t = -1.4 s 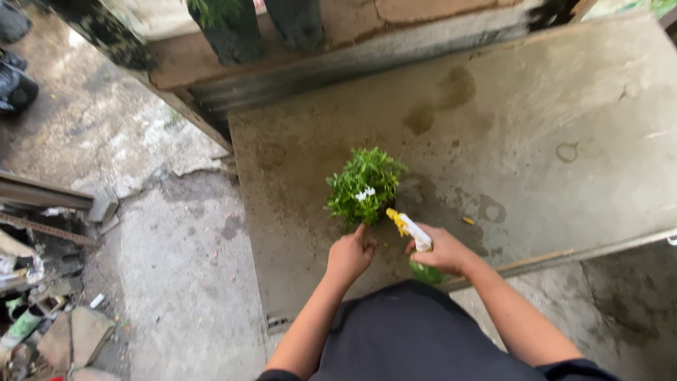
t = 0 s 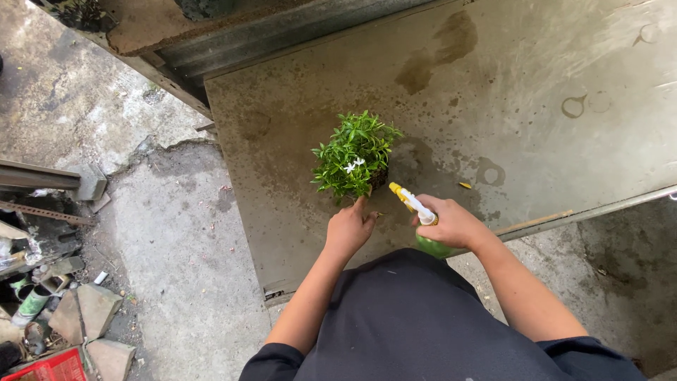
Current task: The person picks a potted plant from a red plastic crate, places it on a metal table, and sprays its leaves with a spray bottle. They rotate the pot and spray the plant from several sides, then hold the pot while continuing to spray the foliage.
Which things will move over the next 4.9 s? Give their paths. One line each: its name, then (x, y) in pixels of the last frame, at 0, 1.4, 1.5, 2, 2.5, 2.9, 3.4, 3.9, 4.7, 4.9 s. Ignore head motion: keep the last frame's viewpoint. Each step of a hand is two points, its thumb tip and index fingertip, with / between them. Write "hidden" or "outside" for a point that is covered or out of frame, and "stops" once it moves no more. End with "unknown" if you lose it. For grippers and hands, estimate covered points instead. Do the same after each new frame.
left hand: (376, 215)/(366, 190) (370, 186)/(365, 194) (372, 186)/(367, 193) (371, 187)/(362, 193) (368, 194)/(362, 190) (360, 195)/(355, 199) (362, 196)/(356, 197) stops

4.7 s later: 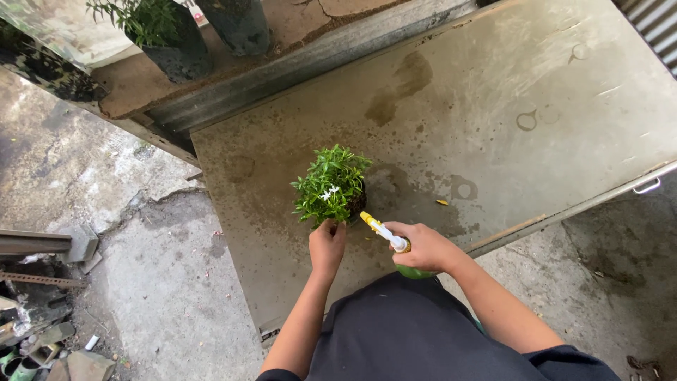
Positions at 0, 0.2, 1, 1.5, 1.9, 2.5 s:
green spray bottle with white and yellow nozzle: (402, 248) (402, 250) (400, 249) (401, 248) (401, 243) (411, 232)
left hand: (343, 224)/(337, 224) (342, 223)/(337, 223) (344, 225)/(339, 222) (344, 227)/(337, 231) (340, 244)/(334, 221) (355, 245)/(341, 223)
right hand: (396, 255)/(381, 229) (397, 257)/(381, 233) (396, 257)/(380, 231) (397, 255)/(380, 230) (400, 251)/(380, 226) (412, 240)/(390, 223)

